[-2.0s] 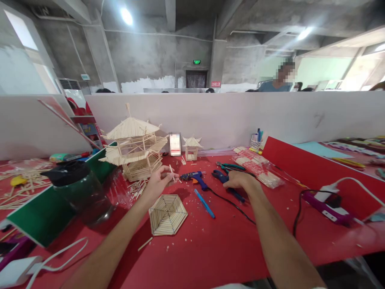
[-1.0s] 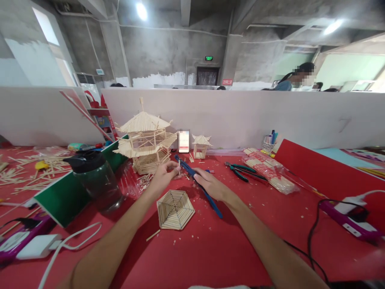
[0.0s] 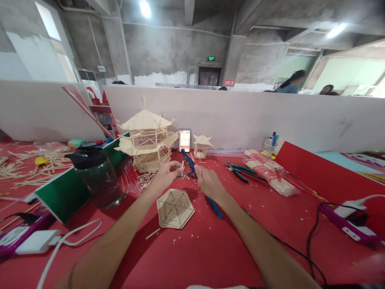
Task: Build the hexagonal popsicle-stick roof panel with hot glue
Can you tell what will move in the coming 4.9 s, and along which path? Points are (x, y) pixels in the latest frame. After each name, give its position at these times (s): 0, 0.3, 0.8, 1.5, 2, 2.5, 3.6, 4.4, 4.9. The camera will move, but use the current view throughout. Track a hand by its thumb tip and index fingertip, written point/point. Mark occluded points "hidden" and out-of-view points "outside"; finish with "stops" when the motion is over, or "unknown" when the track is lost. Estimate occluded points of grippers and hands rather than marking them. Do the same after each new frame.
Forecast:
dark blue cutting pliers: (191, 165) (219, 161) (233, 176) (256, 181) stops
red and black utility knife: hidden hidden hidden hidden hidden (254, 169) (212, 157) (207, 158) (205, 157)
left hand: (188, 169)/(183, 169) (183, 169)/(180, 166) (184, 170)/(182, 172) (183, 174)/(183, 175) (182, 174)/(181, 174) (182, 174)/(180, 175) (184, 168)/(183, 168) stops
right hand: (196, 166)/(195, 174) (215, 164)/(222, 166) (226, 178)/(229, 173) (210, 176)/(213, 169) (232, 176)/(236, 174) (251, 172)/(250, 170) (210, 163)/(208, 161) (206, 164)/(205, 164) (205, 161)/(206, 165)

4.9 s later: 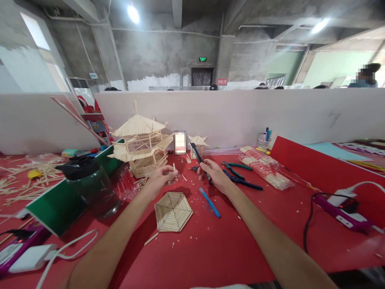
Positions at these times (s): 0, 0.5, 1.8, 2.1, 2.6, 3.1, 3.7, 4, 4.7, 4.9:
short wooden stick: (174, 169) (175, 168) (193, 174) (183, 172) (183, 172) (180, 171) (177, 169) (176, 169) (179, 170) (180, 172)
red and black utility knife: (199, 159) (197, 163) (216, 162) (204, 169) (194, 174) (189, 172) (188, 171) (188, 171) (190, 171) (191, 172)
left hand: (179, 172)/(175, 173) (180, 173)/(175, 173) (192, 182)/(191, 185) (187, 178)/(185, 179) (188, 180)/(184, 180) unknown
right hand: (200, 163)/(201, 166) (196, 167)/(197, 172) (209, 160)/(211, 163) (202, 168)/(201, 171) (192, 177)/(193, 177) (187, 174)/(187, 173) (186, 174)/(187, 172) (185, 173)/(186, 169) (188, 173)/(189, 170) (189, 174)/(190, 171)

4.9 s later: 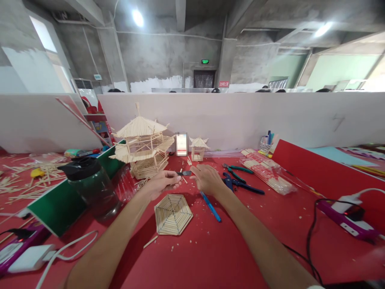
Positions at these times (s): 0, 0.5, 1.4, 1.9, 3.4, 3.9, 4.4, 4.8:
short wooden stick: (181, 173) (182, 173) (184, 176) (184, 178) (183, 176) (185, 183) (183, 176) (184, 180)
red and black utility knife: (192, 173) (193, 174) (194, 180) (196, 176) (203, 172) (203, 171) (194, 180) (199, 170)
left hand: (183, 178)/(180, 181) (182, 179)/(180, 181) (189, 185)/(184, 187) (187, 183)/(183, 184) (187, 183)/(183, 186) (190, 190)/(185, 193) (187, 183)/(183, 185) (189, 189)/(186, 190)
right hand: (190, 176)/(191, 173) (192, 176)/(193, 172) (195, 183)/(195, 181) (194, 180)/(194, 179) (203, 175)/(201, 173) (204, 172)/(204, 170) (192, 184)/(192, 182) (202, 174)/(201, 172)

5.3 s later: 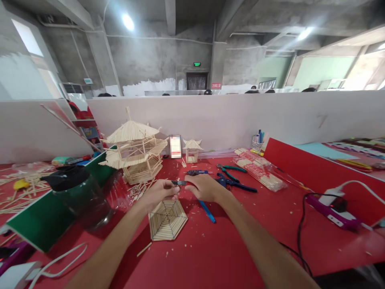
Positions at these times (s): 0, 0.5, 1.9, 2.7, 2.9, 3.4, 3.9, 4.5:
short wooden stick: (178, 181) (181, 185) (172, 180) (165, 179) (166, 179) (170, 187) (173, 186) (176, 195)
red and black utility knife: (187, 184) (210, 165) (246, 158) (234, 162) (233, 159) (233, 170) (238, 174) (238, 174)
left hand: (182, 190)/(178, 193) (183, 193)/(180, 194) (177, 185)/(174, 184) (173, 184)/(166, 185) (172, 183)/(166, 185) (171, 181)/(170, 182) (176, 183)/(171, 186) (164, 210)/(164, 202)
right hand: (187, 187)/(187, 186) (206, 169)/(207, 166) (238, 149)/(240, 154) (230, 168)/(229, 161) (229, 163)/(227, 162) (229, 170)/(228, 165) (177, 188)/(173, 188) (181, 193)/(179, 195)

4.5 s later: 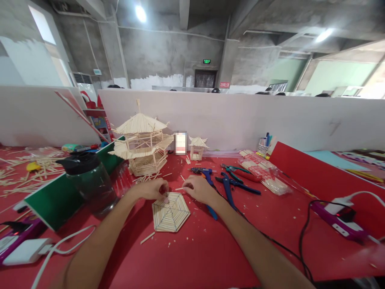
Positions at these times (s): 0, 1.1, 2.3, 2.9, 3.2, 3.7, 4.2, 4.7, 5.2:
hexagonal stick roof panel: (171, 212) (179, 186) (182, 186) (181, 188) (181, 188) (180, 190) stops
short wooden stick: (179, 189) (181, 171) (184, 169) (183, 171) (182, 170) (182, 172) stops
left hand: (167, 202)/(167, 195) (180, 175)/(180, 174) (181, 170)/(180, 173) (178, 171)/(178, 172) (176, 173)/(177, 172) stops
right hand: (185, 187)/(182, 189) (186, 172)/(180, 171) (186, 174)/(184, 171) (187, 172)/(185, 173) (186, 173)/(185, 173) (189, 173)/(186, 173) (185, 174)/(186, 174) stops

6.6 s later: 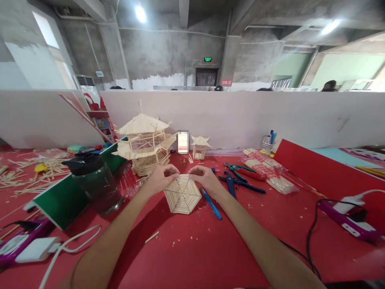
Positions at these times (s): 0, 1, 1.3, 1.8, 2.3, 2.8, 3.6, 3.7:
hexagonal stick roof panel: (183, 194) (182, 195) (183, 194) (187, 190) (187, 188) (166, 169) (184, 189) (184, 188)
short wooden stick: (184, 175) (184, 174) (183, 174) (180, 180) (177, 186) (174, 192) hidden hidden
blue hot glue gun: hidden hidden hidden hidden hidden (207, 172) (208, 151) (209, 150)
left hand: (178, 175)/(179, 176) (177, 175)/(179, 178) (179, 174)/(179, 176) (168, 187)/(166, 189) unknown
right hand: (188, 176)/(189, 174) (188, 177)/(187, 177) (189, 177)/(188, 175) (193, 173)/(194, 169) (193, 171)/(195, 168) (211, 166)/(211, 164) (210, 164)/(210, 162) (211, 166)/(209, 161)

